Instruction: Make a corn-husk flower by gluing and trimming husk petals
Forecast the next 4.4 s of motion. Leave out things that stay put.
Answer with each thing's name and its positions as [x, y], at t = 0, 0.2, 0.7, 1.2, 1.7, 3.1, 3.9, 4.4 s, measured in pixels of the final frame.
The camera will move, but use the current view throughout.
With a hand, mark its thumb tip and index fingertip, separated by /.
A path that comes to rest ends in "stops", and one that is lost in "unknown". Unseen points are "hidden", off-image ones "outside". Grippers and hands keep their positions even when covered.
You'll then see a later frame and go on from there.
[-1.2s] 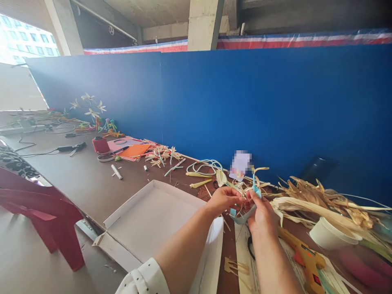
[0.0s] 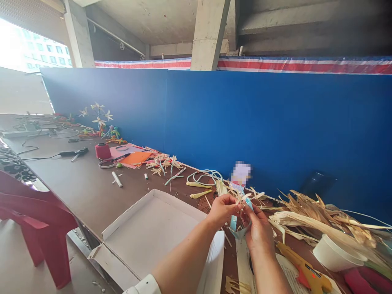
corn-husk flower with light blue tape stem: [247, 200] [246, 200] [245, 200] [244, 200] [243, 201] [243, 199] [241, 196] [221, 180]
left hand: [245, 206]/[238, 205] [244, 205]/[237, 205] [245, 205]/[238, 205] [244, 205]/[237, 204] [245, 205]/[238, 204] [241, 201]/[237, 201] [226, 191]/[224, 193] [205, 185]/[202, 186]
right hand: [245, 204]/[247, 201] [244, 204]/[246, 200] [242, 205]/[245, 200] [241, 205]/[244, 200] [241, 205]/[243, 200] [242, 203]/[245, 199] [240, 202]/[244, 199] [220, 186]/[223, 184]

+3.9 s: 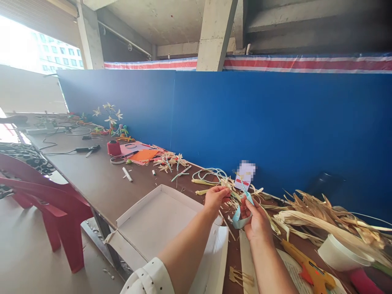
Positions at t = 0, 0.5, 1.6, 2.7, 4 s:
corn-husk flower with light blue tape stem: [246, 194] [225, 177] [197, 180] stops
left hand: [231, 187]/[228, 190] [210, 181]/[207, 182] [192, 185]/[192, 184] [194, 186]/[192, 188] [269, 222]/[271, 224]
right hand: [244, 199]/[248, 196] [225, 183]/[228, 181] [199, 178]/[200, 177] [277, 184]/[279, 182] [283, 224]/[275, 225]

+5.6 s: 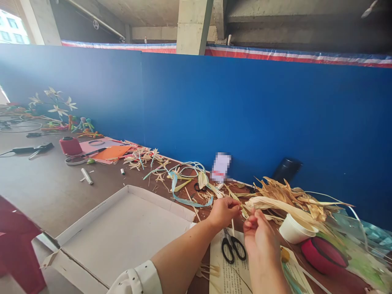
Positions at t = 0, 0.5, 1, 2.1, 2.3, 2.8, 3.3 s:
broad tan corn husk: hidden hidden hidden [238, 183] [240, 182] [224, 187] [242, 198]
long pale corn husk: [285, 208] [281, 201] [277, 194] hidden hidden hidden hidden
left hand: [239, 207]/[242, 206] [235, 206]/[239, 203] [234, 199]/[231, 186] [228, 188]/[226, 201] [226, 191]/[224, 191] [217, 184]/[217, 184] [219, 189]/[219, 188]

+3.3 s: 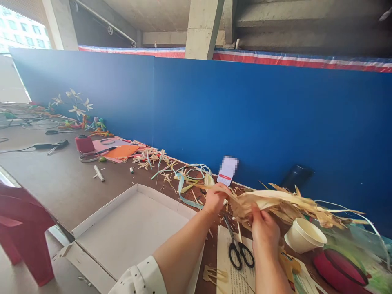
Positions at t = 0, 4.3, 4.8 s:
broad tan corn husk: [251, 203] [223, 192] [223, 193]
left hand: [227, 193]/[228, 192] [221, 188]/[218, 194] [218, 188]/[218, 192]
right hand: [256, 203]/[253, 210] [238, 197]/[243, 193] [226, 209]/[225, 210]

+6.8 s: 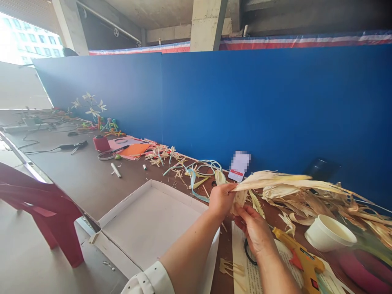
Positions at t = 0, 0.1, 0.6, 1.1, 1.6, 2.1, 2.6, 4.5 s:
broad tan corn husk: [244, 191] [246, 191] [258, 184] [263, 192] [263, 190] [264, 195] [261, 191] [254, 196]
left hand: [234, 191]/[242, 187] [235, 193]/[244, 187] [244, 199]/[244, 202] [247, 203]/[246, 208] [245, 202]/[244, 205] [244, 201]/[243, 204] [246, 209]/[243, 205] [250, 203]/[240, 199]

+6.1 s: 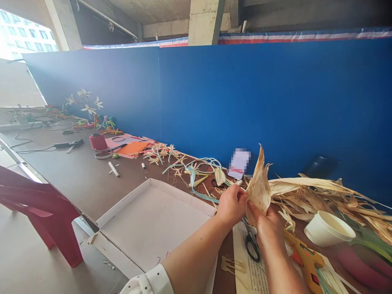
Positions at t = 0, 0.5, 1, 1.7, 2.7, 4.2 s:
broad tan corn husk: [258, 189] [266, 195] [265, 196] [274, 200] [257, 194] [255, 198]
left hand: [245, 196]/[244, 196] [250, 204]/[249, 206] [246, 199]/[243, 200] [245, 195]/[243, 195] [242, 198]/[241, 196] [250, 198]/[244, 197]

